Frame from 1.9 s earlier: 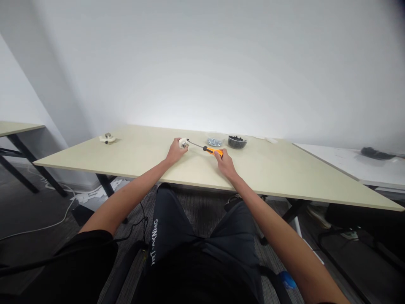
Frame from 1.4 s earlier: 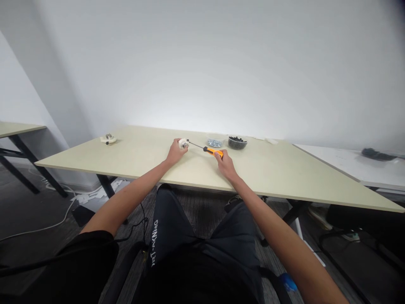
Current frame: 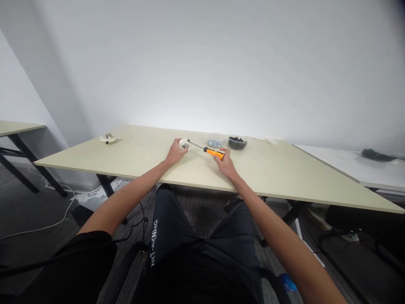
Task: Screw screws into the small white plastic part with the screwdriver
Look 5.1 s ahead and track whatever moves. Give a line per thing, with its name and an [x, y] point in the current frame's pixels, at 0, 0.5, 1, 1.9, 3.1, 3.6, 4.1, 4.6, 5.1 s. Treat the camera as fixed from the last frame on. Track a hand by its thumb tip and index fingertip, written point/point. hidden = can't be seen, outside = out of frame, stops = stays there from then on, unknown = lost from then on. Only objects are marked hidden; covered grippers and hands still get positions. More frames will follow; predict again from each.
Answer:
orange and black screwdriver: [209, 151] [209, 151] [209, 151] [208, 151] [326, 133] [358, 174] [296, 132] [231, 136] [213, 157]
left hand: [188, 148]/[183, 141] [187, 148]/[183, 140] [188, 148]/[183, 141] [187, 148]/[182, 141] [190, 150]/[186, 142] [191, 151]/[188, 143] [191, 150]/[187, 143] [183, 145]/[176, 138] [185, 145]/[174, 137]

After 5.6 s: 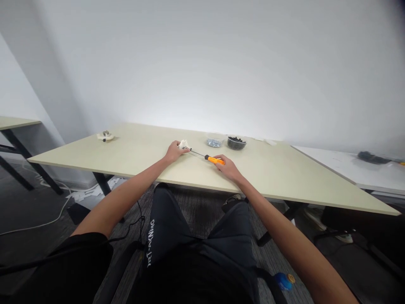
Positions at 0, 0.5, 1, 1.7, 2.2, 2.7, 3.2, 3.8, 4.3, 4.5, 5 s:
right hand: [218, 164]/[214, 159] [218, 164]/[214, 159] [218, 165]/[215, 159] [218, 165]/[215, 157] [216, 162]/[215, 157] [220, 159]/[222, 154] [216, 162]/[220, 156] [218, 159]/[221, 154] [217, 159]/[219, 156] [217, 159]/[220, 158] [219, 157]/[219, 160]

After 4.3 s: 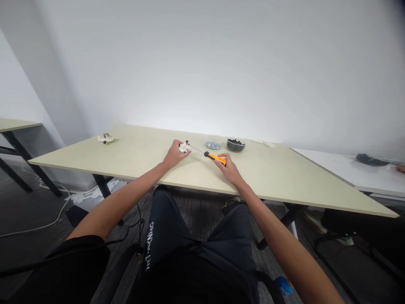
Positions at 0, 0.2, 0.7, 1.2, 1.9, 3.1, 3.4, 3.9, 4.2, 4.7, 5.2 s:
right hand: [217, 161]/[218, 158] [216, 161]/[219, 160] [218, 159]/[219, 162] [219, 158]/[219, 165] [215, 162]/[219, 158] [219, 158]/[219, 166] [216, 162]/[219, 158] [216, 162]/[219, 158] [220, 157]/[219, 165] stops

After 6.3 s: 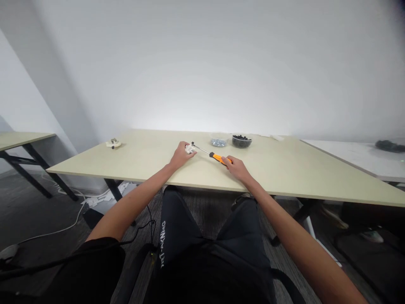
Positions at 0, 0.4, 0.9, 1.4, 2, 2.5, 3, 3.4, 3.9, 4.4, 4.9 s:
left hand: [195, 152]/[189, 146] [195, 152]/[190, 146] [195, 153]/[190, 145] [194, 152]/[189, 141] [191, 148]/[183, 135] [190, 147]/[183, 139] [193, 150]/[185, 142] [193, 150]/[185, 144] [193, 150]/[187, 144] [194, 150]/[189, 144] [195, 151]/[190, 145]
right hand: [223, 156]/[227, 165] [222, 157]/[226, 165] [221, 159]/[223, 164] [217, 164]/[218, 162] [224, 158]/[225, 160] [224, 158]/[224, 161] [224, 159]/[223, 161] [224, 159]/[224, 161] [219, 162]/[221, 163] [224, 160]/[225, 158] [224, 160]/[225, 158]

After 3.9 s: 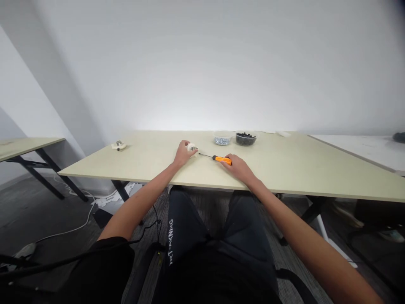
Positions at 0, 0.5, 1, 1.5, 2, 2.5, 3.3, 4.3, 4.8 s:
orange and black screwdriver: [217, 159] [220, 155] [220, 156] [220, 155] [221, 155] [221, 154] stops
right hand: [223, 162]/[225, 162] [228, 160]/[229, 157] [228, 159]/[229, 157] [227, 159]/[229, 157] [228, 160]/[229, 157] [228, 156]/[229, 159] [229, 155]/[231, 153] [230, 154]/[234, 154] [231, 154]/[232, 158]

